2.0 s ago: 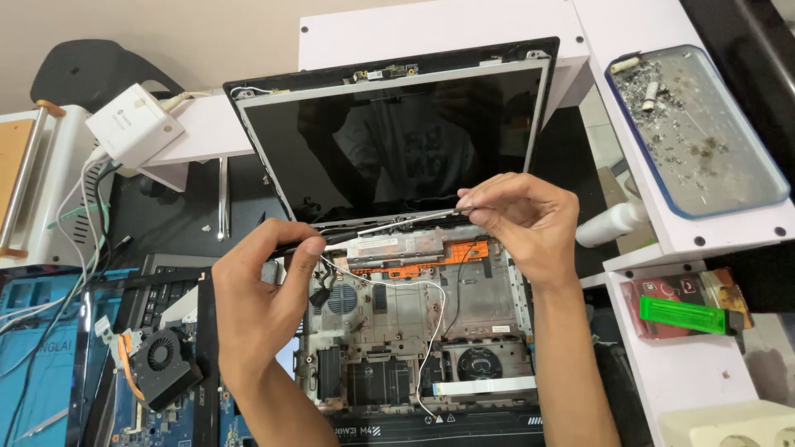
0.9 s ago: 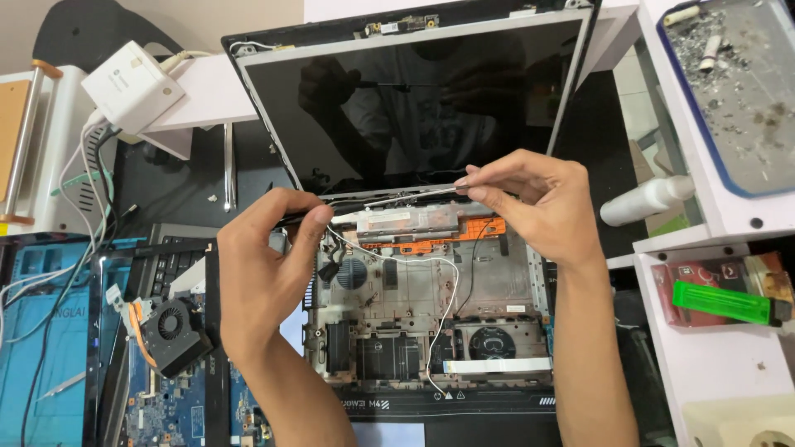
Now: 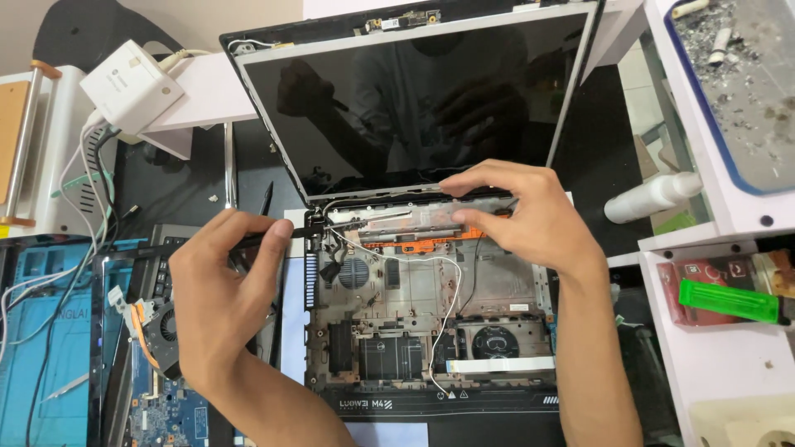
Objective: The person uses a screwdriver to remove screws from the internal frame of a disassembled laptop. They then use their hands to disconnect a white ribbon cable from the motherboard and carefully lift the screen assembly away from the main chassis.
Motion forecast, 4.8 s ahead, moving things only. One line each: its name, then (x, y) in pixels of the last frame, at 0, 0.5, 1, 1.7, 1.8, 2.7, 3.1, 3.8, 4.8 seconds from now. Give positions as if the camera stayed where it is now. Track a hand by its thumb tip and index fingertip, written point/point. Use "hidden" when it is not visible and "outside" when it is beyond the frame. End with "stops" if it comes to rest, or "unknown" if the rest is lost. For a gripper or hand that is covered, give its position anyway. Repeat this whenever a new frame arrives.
black-handled screwdriver: (311, 230) (364, 211) (367, 208) (375, 205) (377, 207) (394, 205) (466, 179) (549, 182) hidden
disassembled laptop's hinged screen: (412, 106) (412, 106) (412, 106) (412, 106) (412, 106) (412, 106) (412, 106) (385, 118) (392, 118)
left hand: (284, 223)/(272, 226) (322, 207)/(313, 209) (322, 204)/(317, 208) (338, 204)/(327, 202) (344, 204)/(330, 201) (374, 206)/(366, 193) (459, 172)/(442, 163) (533, 160)/(533, 155) (543, 166)/(548, 158)
right hand: (456, 216)/(447, 181) (480, 210)/(479, 184) (489, 204)/(493, 189) (486, 209)/(494, 194) (486, 212)/(494, 195) (497, 200)/(504, 188) (550, 154)/(564, 120) (546, 144)/(560, 118) (544, 167)/(554, 137)

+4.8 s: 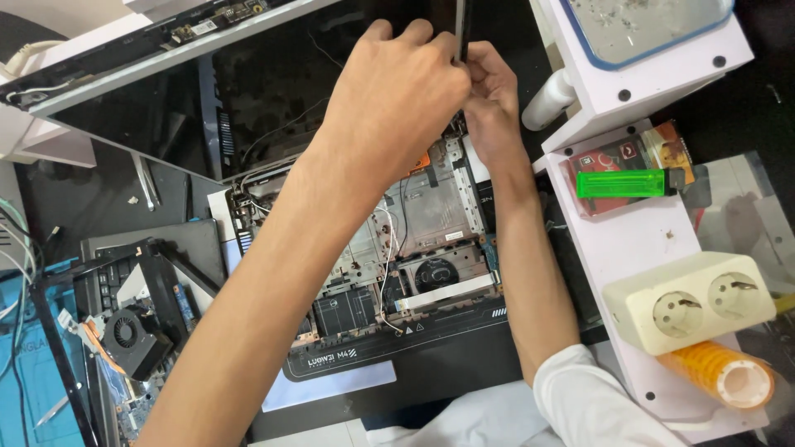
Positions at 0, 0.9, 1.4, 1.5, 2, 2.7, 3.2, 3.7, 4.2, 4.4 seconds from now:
black-handled screwdriver: hidden hidden hidden hidden hidden (435, 109) (64, 169) (86, 157) (169, 145) (229, 179)
disassembled laptop's hinged screen: (273, 77) (279, 78) (272, 73) (272, 72) (265, 70) (293, 67) (275, 79) (235, 88) (254, 72) (254, 72)
left hand: (426, 94)/(428, 84) (478, 97)/(476, 91) (480, 89)/(476, 87) (455, 84)/(458, 68) (456, 87)/(452, 80) (401, 122)/(398, 104) (95, 206)/(142, 209) (86, 197)/(118, 168) (137, 192)/(169, 198) (195, 190)/(195, 190)
right hand: (449, 92)/(451, 56) (455, 78)/(470, 54) (458, 90)/(470, 63) (459, 92)/(471, 66) (459, 96)/(464, 77) (459, 78)/(470, 47) (449, 83)/(457, 46) (438, 62)/outside (424, 82)/(440, 93) (365, 134)/(361, 86)

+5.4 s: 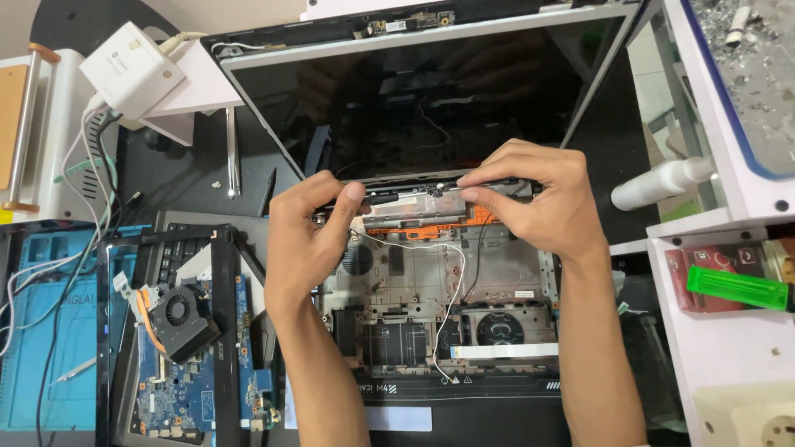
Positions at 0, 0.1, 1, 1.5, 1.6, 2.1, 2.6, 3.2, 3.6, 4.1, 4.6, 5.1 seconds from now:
black-handled screwdriver: (388, 192) (390, 197) (393, 203) (398, 205) (402, 205) (406, 204) (404, 205) (410, 207) stops
left hand: (361, 189)/(358, 202) (371, 196)/(362, 197) (377, 209)/(360, 203) (381, 205)/(368, 207) (387, 204)/(372, 206) (394, 209)/(375, 206) (390, 211)/(373, 209) (398, 209)/(377, 210) stops
right hand: (467, 193)/(468, 178) (470, 194)/(469, 176) (476, 188)/(475, 175) (456, 205)/(461, 175) (455, 205)/(457, 180) (457, 201)/(461, 180) (453, 202)/(457, 183) (455, 203)/(455, 194) (455, 204)/(455, 188) (455, 208)/(450, 194) (456, 208)/(449, 193) (453, 219)/(440, 200)

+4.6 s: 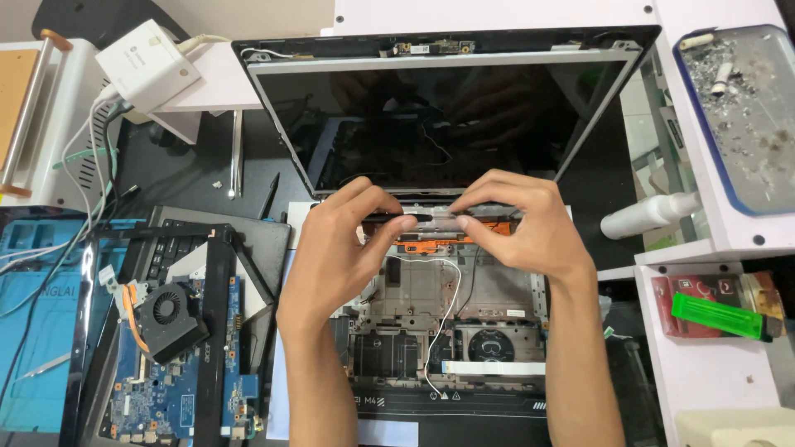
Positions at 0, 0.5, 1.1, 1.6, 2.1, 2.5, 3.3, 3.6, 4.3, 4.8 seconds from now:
left hand: (413, 221)/(392, 214) (412, 221)/(393, 217) (401, 215)/(385, 220) (400, 210)/(380, 225) (404, 212)/(384, 223) (411, 215)/(391, 222) (399, 206)/(384, 230) (397, 203)/(387, 230) (391, 206)/(384, 230) (389, 206)/(371, 227)

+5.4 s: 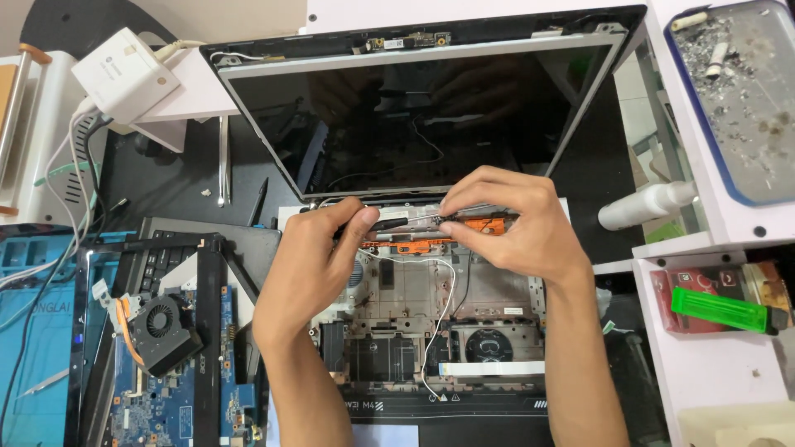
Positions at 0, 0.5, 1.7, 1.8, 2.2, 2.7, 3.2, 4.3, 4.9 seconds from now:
left hand: (372, 209)/(360, 228) (375, 210)/(358, 231) (388, 213)/(376, 239) (384, 213)/(374, 237) (384, 213)/(375, 241) (386, 213)/(374, 241) (386, 213)/(380, 236) (405, 225)/(384, 222) (401, 224)/(382, 219)
right hand: (449, 226)/(447, 212) (449, 227)/(449, 211) (446, 233)/(444, 214) (447, 233)/(441, 215) (449, 236)/(446, 218) (448, 233)/(448, 213) (442, 230)/(444, 213) (436, 219)/(437, 206) (440, 204)/(435, 198)

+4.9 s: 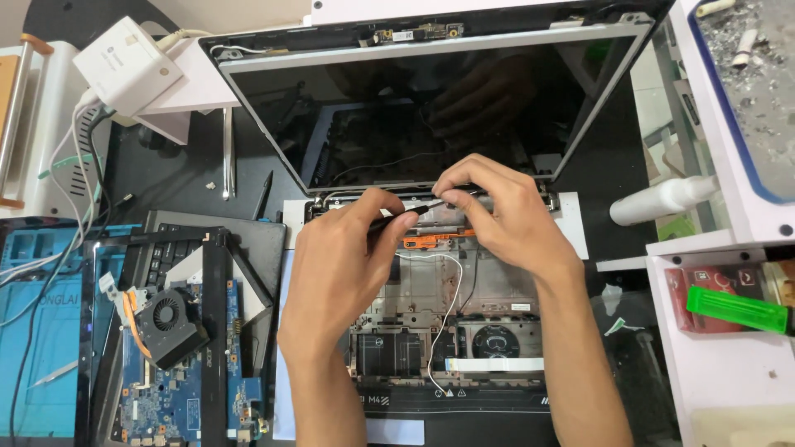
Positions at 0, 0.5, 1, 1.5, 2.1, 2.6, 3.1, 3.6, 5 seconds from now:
black-handled screwdriver: (417, 211) (364, 212) (359, 234) (364, 222) (385, 224) (530, 217) (576, 186) (586, 189) hidden
disassembled laptop's hinged screen: (427, 112) (427, 112) (427, 112) (427, 112) (420, 117) (423, 119) (432, 110) (437, 112) (454, 106)
left hand: (411, 216)/(391, 210) (338, 218)/(333, 212) (321, 237)/(321, 229) (336, 238)/(336, 215) (365, 231)/(363, 210) (523, 214)/(515, 209) (574, 185)/(552, 187) (581, 202)/(545, 187) (471, 189)/(453, 190)
right hand: (450, 194)/(446, 188) (482, 196)/(495, 176) (482, 216)/(506, 186) (495, 207)/(512, 159) (638, 131)/(592, 109) (599, 140)/(572, 130) (618, 135)/(566, 136) (627, 133)/(562, 145) (656, 143)/(620, 99)

